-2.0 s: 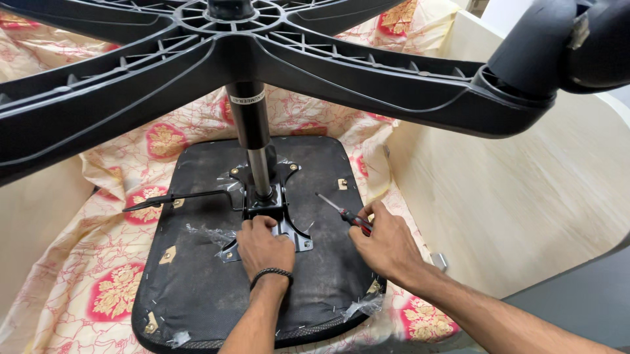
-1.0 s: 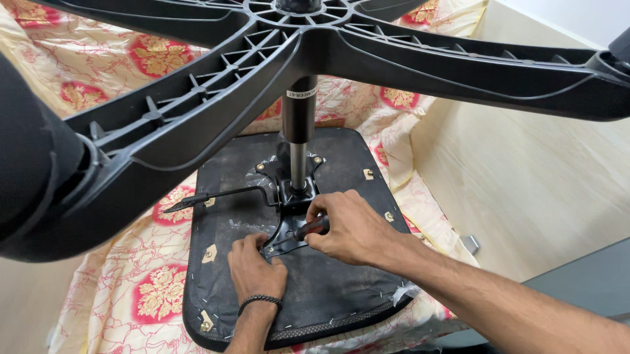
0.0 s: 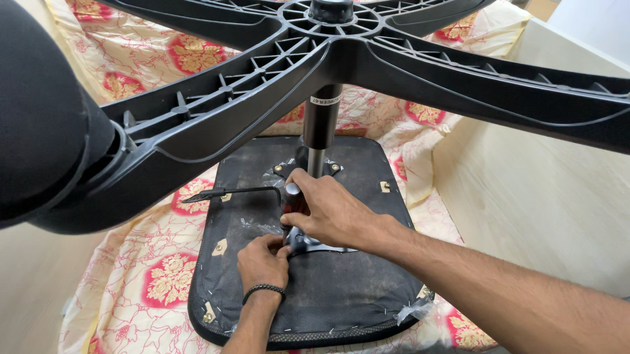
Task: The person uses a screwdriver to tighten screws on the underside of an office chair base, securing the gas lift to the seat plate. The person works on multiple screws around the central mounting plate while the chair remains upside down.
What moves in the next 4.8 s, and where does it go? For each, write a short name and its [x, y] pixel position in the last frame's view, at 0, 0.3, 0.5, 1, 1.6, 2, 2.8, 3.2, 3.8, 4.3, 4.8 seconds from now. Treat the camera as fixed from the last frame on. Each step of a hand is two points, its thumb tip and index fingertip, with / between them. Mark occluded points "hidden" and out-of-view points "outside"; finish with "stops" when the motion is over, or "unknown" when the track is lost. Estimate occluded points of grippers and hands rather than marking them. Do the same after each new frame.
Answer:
red and black screwdriver: [291, 204] [293, 199] [294, 198] [290, 198] [286, 202] [289, 200] [279, 203] [281, 197] [273, 199] [274, 194] [274, 210]
left hand: [287, 247]/[283, 240] [272, 249]/[278, 234] [266, 248]/[273, 235] [269, 247]/[275, 236] [273, 248]/[280, 237] [275, 249]/[278, 238] [286, 242]/[282, 239] [288, 245]/[279, 243] [289, 246]/[280, 243] [291, 236]/[283, 238] [282, 232]/[283, 230]
right hand: [283, 219]/[292, 192] [292, 212]/[295, 191] [293, 210]/[294, 188] [290, 211]/[291, 187] [288, 217]/[285, 192] [289, 213]/[288, 189] [266, 217]/[272, 194] [277, 209]/[276, 186] [270, 217]/[273, 201] [253, 200]/[272, 194] [271, 210]/[274, 195]

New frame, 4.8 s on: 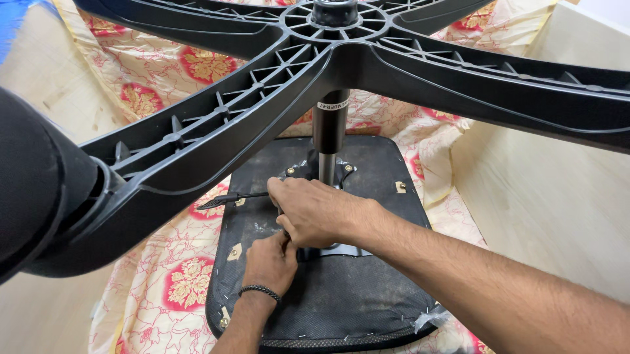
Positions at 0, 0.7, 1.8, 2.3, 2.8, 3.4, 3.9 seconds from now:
right hand: [280, 219]/[283, 204] [284, 221]/[290, 208] [279, 219]/[296, 202] [277, 226]/[292, 201] [289, 219]/[296, 208] [282, 219]/[296, 207] [275, 227]/[281, 198]

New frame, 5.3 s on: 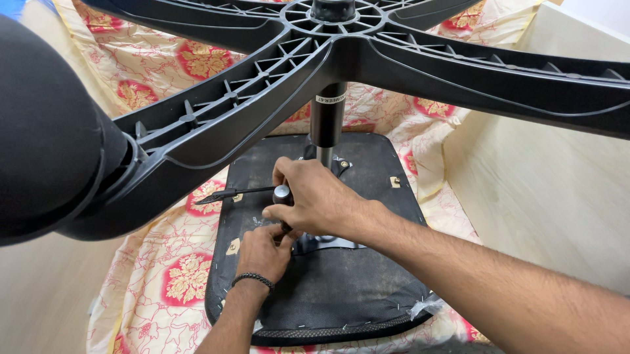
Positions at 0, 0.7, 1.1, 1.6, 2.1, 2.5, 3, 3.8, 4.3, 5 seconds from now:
right hand: [273, 213]/[287, 189] [278, 213]/[298, 196] [284, 214]/[293, 205] [280, 212]/[289, 188] [279, 215]/[268, 196] [283, 216]/[271, 200] [280, 214]/[271, 196] [287, 210]/[283, 189] [284, 215]/[291, 192] [283, 206]/[282, 189]

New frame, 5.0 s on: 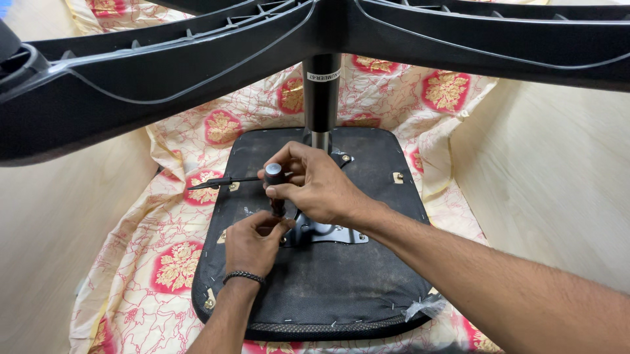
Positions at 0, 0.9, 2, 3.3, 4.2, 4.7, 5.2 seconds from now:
right hand: [269, 188]/[270, 171] [268, 196]/[257, 179] [260, 196]/[254, 176] [266, 203]/[264, 183] [273, 189]/[257, 173] [276, 198]/[261, 178] [264, 193]/[267, 174]

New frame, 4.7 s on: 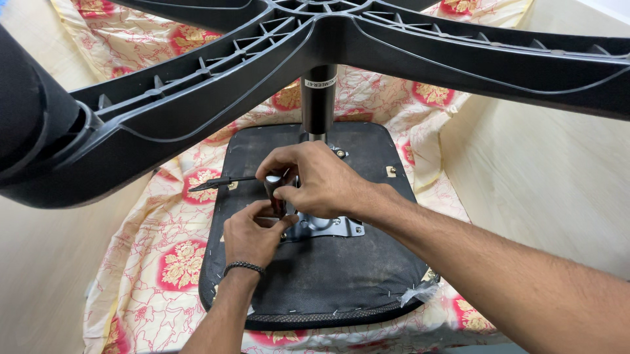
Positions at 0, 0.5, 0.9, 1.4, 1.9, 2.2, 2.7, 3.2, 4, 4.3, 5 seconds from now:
left hand: [296, 216]/[282, 209] [297, 216]/[281, 217] [293, 212]/[280, 209] [294, 206]/[284, 205] [292, 206]/[274, 206] [287, 201]/[276, 200] [291, 202]/[281, 197] [293, 205]/[282, 203] [294, 204]/[282, 199] [298, 205]/[280, 202] [292, 203]/[270, 209]
right hand: [280, 196]/[265, 177] [269, 192]/[270, 174] [270, 196]/[256, 178] [277, 195]/[260, 177] [271, 194]/[264, 172] [274, 190]/[263, 168] [276, 185]/[261, 165] [275, 191]/[267, 173] [278, 190]/[265, 178] [266, 197]/[265, 175] [266, 200]/[263, 175]

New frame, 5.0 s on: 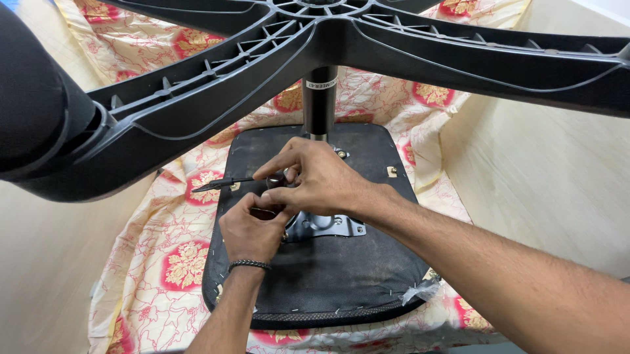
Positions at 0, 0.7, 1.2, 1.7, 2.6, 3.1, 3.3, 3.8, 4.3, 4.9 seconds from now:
red and black screwdriver: [277, 186] [289, 184] [280, 191] [278, 188] [280, 188] [280, 186] [280, 184] [275, 186] stops
left hand: [295, 206]/[274, 212] [298, 207]/[279, 217] [295, 205]/[282, 205] [301, 204]/[274, 209] [290, 208]/[280, 198] [293, 206]/[281, 197] [296, 203]/[282, 202] [291, 204]/[277, 199] stops
right hand: [269, 203]/[266, 178] [271, 189]/[283, 164] [279, 195]/[269, 177] [279, 196]/[276, 175] [288, 184]/[270, 170] [281, 184]/[273, 169] [272, 189]/[269, 168] [275, 187]/[263, 166] [275, 194]/[268, 174] [276, 191]/[269, 173]

